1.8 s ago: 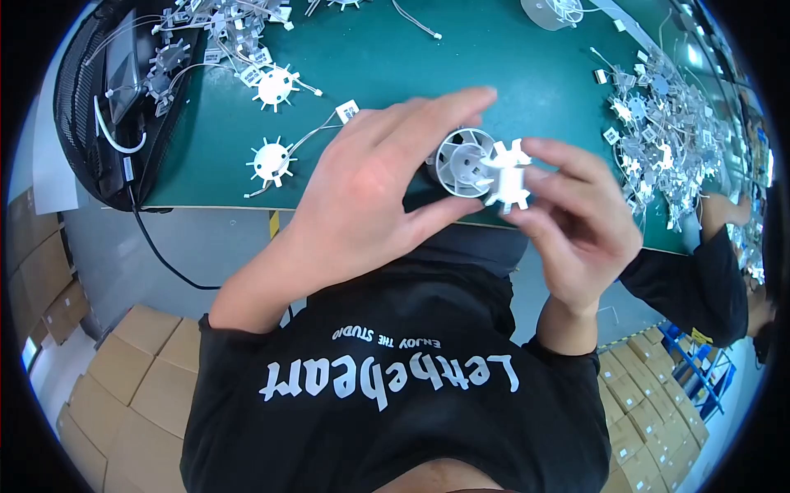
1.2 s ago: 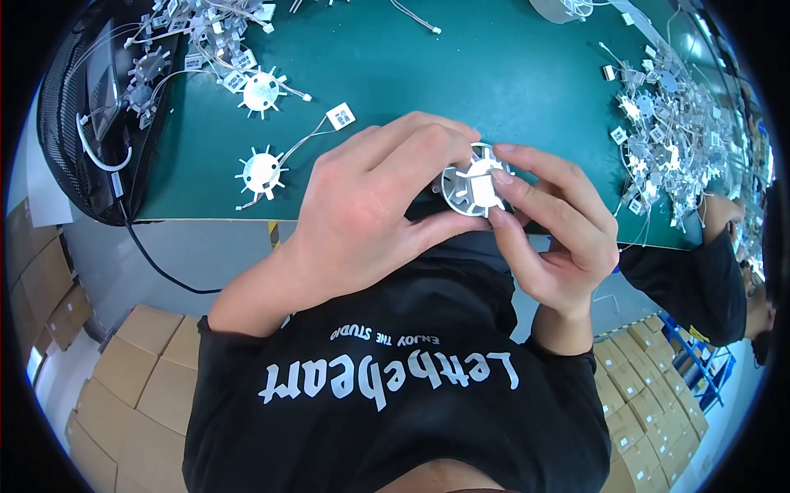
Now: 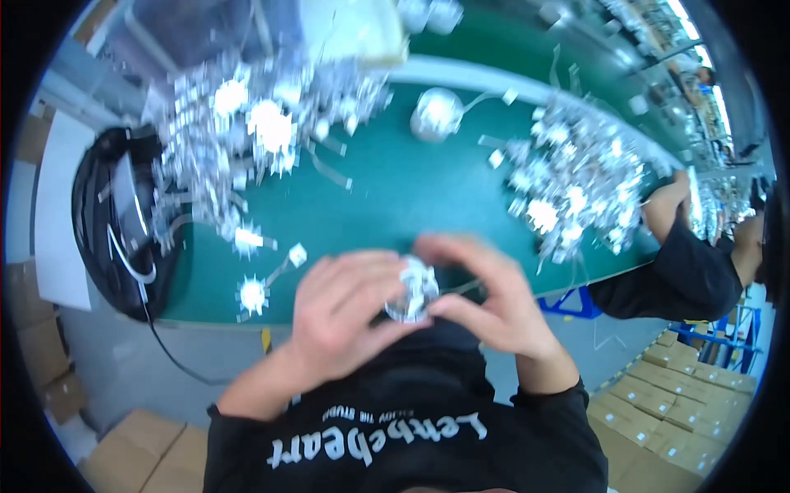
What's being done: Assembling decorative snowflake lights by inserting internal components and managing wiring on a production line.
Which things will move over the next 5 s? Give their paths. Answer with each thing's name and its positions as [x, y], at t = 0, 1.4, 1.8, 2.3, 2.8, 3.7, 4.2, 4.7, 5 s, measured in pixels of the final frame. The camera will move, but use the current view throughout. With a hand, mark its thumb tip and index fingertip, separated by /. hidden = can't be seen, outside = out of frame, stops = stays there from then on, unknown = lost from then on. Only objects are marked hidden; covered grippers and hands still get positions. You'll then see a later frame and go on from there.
white round plastic housing: [437, 115] [414, 251] [411, 262] hidden hidden hidden [412, 282] [415, 282] [418, 287]
star-shaped LED board with wire: [253, 295] [253, 295] [253, 295] [253, 295] [281, 301] [392, 318] [424, 311] [424, 283] [426, 286]
left hand: [415, 310]/[408, 277] [411, 271]/[405, 213] [397, 282]/[396, 238] [416, 314]/[412, 280] [444, 290]/[440, 258] [359, 298]/[441, 240] [432, 343]/[429, 240] [415, 310]/[423, 248] [420, 310]/[415, 266]
right hand: [436, 294]/[425, 256] [429, 251]/[417, 228] [435, 287]/[428, 284] [293, 309]/[267, 297] [266, 282]/[256, 274] [584, 225]/[567, 239] [430, 354]/[446, 326] [431, 312]/[436, 275] [427, 314]/[434, 279]

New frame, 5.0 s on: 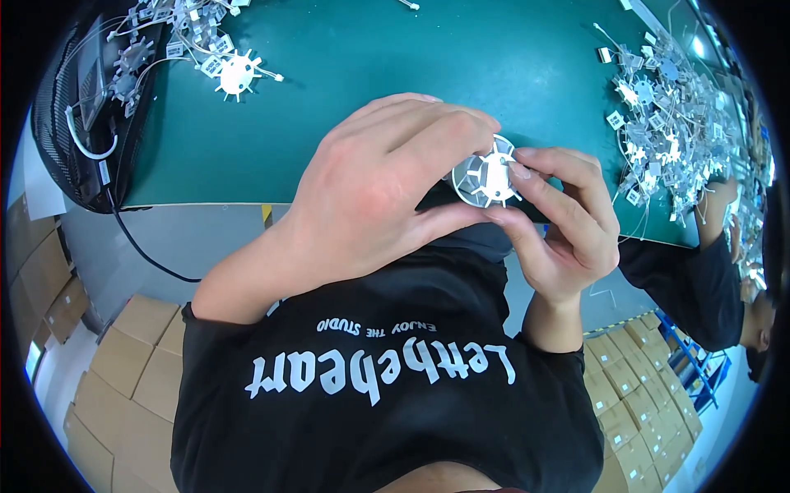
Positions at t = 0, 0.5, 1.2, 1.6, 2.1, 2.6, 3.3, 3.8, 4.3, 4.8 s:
white round plastic housing: [484, 173] [481, 171] [503, 108] hidden hidden hidden hidden hidden hidden hidden
star-shaped LED board with wire: [495, 174] [486, 174] [517, 134] hidden hidden hidden hidden hidden hidden hidden
white round plastic housing: hidden hidden hidden hidden outside [435, 133] [456, 139] [471, 167] [442, 153] [450, 153]
star-shaped LED board with wire: hidden hidden hidden hidden hidden hidden hidden hidden outside [514, 204]
left hand: [473, 204]/[491, 140] [469, 204]/[482, 152] [497, 159]/[479, 77] [491, 134]/[503, 76] [482, 158]/[505, 86] [428, 167]/[465, 78] [452, 175]/[439, 106] [479, 196]/[467, 126] [456, 205]/[410, 94] [473, 227]/[492, 127]
right hand: [481, 211]/[509, 167] [493, 209]/[513, 178] [530, 170]/[523, 71] unknown

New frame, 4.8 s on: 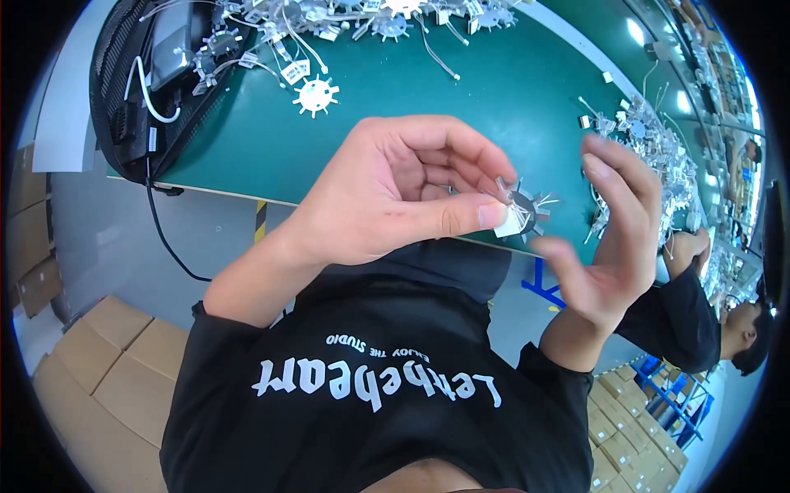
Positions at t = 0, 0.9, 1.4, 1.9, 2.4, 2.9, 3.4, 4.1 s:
white round plastic housing: [469, 186] [472, 190] [473, 192] [474, 194] [472, 187] [499, 103] hidden hidden
star-shaped LED board with wire: [520, 212] [479, 189] [482, 189] [478, 193] [476, 187] [501, 106] hidden hidden
left hand: [495, 224]/[506, 165] [466, 221]/[468, 172] [464, 215]/[471, 170] [462, 216]/[473, 173] [460, 222]/[473, 164] [497, 165]/[472, 85] [481, 182]/[503, 154] [485, 183]/[503, 117]
right hand: [553, 202]/[572, 164] [472, 221]/[497, 180] [486, 217]/[499, 181] [481, 224]/[492, 196] [513, 210]/[511, 201] [524, 122]/[507, 69] outside [586, 50]/outside

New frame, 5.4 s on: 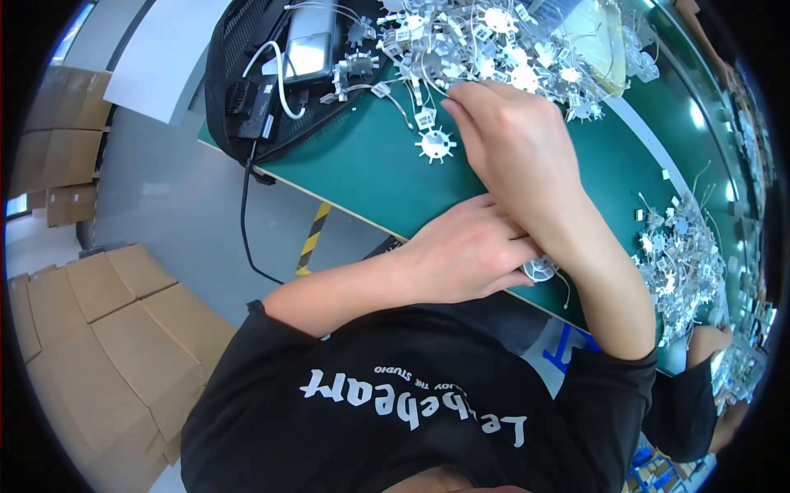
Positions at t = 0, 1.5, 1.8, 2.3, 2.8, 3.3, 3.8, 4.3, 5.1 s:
white round plastic housing: [539, 264] [538, 261] [535, 263] [532, 266] [538, 261] [589, 161] hidden hidden hidden
star-shaped LED board with wire: hidden [555, 275] [543, 264] [534, 268] [540, 262] [595, 166] hidden hidden hidden
white round plastic housing: hidden hidden hidden hidden hidden [656, 65] [644, 72] [551, 234] [533, 258]
left hand: [519, 282]/[544, 250] [535, 289]/[584, 226] [517, 292]/[550, 237] [519, 289]/[535, 252] [513, 294]/[546, 251] [574, 231]/[563, 167] [548, 249]/[573, 209] [528, 252]/[571, 179] [513, 272]/[559, 234]
right hand: [459, 117]/[458, 97] [536, 299]/[563, 270] [527, 293]/[555, 259] [522, 296]/[546, 268] [546, 293]/[560, 271] [606, 172]/[598, 138] [634, 82]/[641, 55] [545, 271]/[537, 236] [574, 243]/[577, 235]

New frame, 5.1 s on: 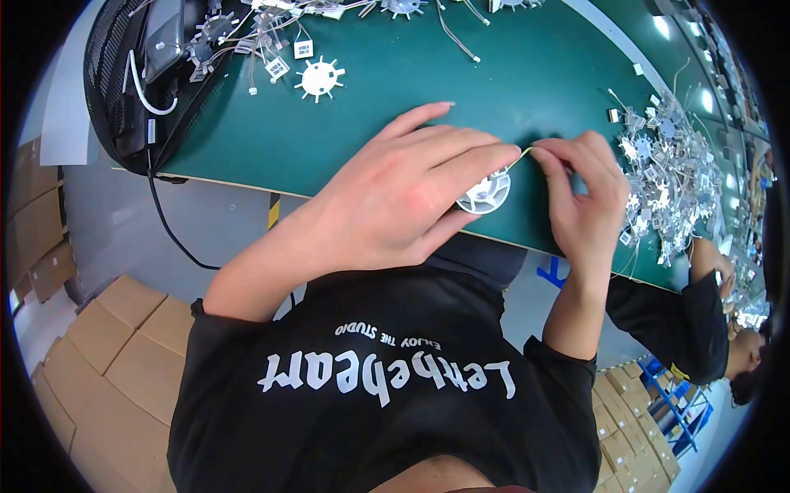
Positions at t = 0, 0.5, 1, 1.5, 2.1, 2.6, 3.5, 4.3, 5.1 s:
white round plastic housing: [484, 189] [491, 195] [490, 172] [490, 172] [494, 167] [495, 177] [498, 179] [517, 140] hidden
star-shaped LED board with wire: hidden hidden [617, 120] [535, 233] [511, 169] [504, 176] [502, 178] [525, 160] hidden
left hand: [465, 207]/[512, 154] [472, 212]/[520, 179] [486, 197]/[536, 155] [507, 254]/[519, 204] [481, 201]/[498, 124] [484, 206]/[492, 156] [494, 213]/[493, 163] [524, 187]/[516, 118] [517, 178]/[532, 138]
right hand: [539, 160]/[540, 150] [430, 26]/outside [697, 125]/[663, 88] [616, 268]/[592, 202] [502, 196]/[526, 155] [501, 208]/[514, 169] [525, 208]/[531, 191] [535, 173]/[536, 121] unknown

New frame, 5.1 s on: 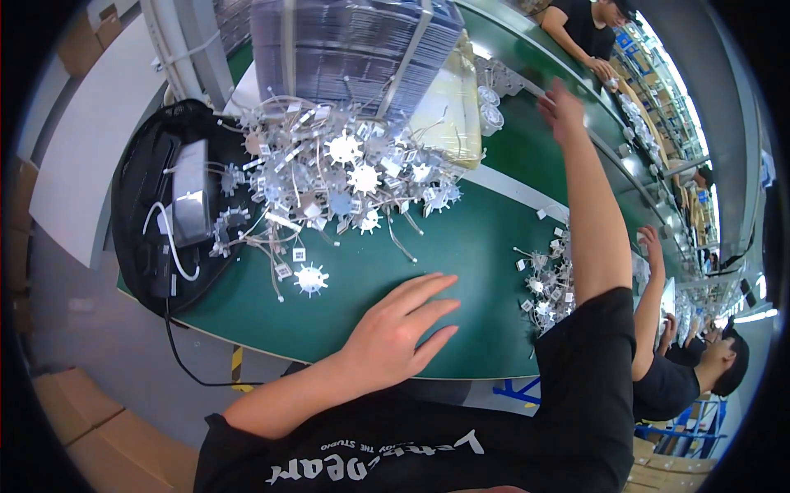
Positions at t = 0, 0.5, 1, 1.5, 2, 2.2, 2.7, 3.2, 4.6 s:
white round plastic housing: hidden [509, 79] [542, 95] [424, 319] [421, 345] [418, 337] [425, 337] [419, 348] [426, 343]
star-shaped LED board with wire: hidden hidden hidden hidden hidden hidden [271, 235] [482, 312] [428, 342]
left hand: [448, 331]/[456, 302] [445, 329]/[453, 308] [450, 336]/[459, 310] [428, 333]/[440, 286] [408, 358]/[429, 322] [414, 356]/[433, 320] [427, 357]/[435, 321] [470, 355]/[472, 293] [422, 361]/[425, 329]
right hand: [553, 76]/[554, 87] [505, 79]/[505, 84] [540, 63]/[540, 65] [472, 327]/[448, 314] [443, 384]/[442, 376] [459, 375]/[459, 359] [326, 235]/[273, 223] [571, 265]/[538, 237] [415, 374]/[431, 341]

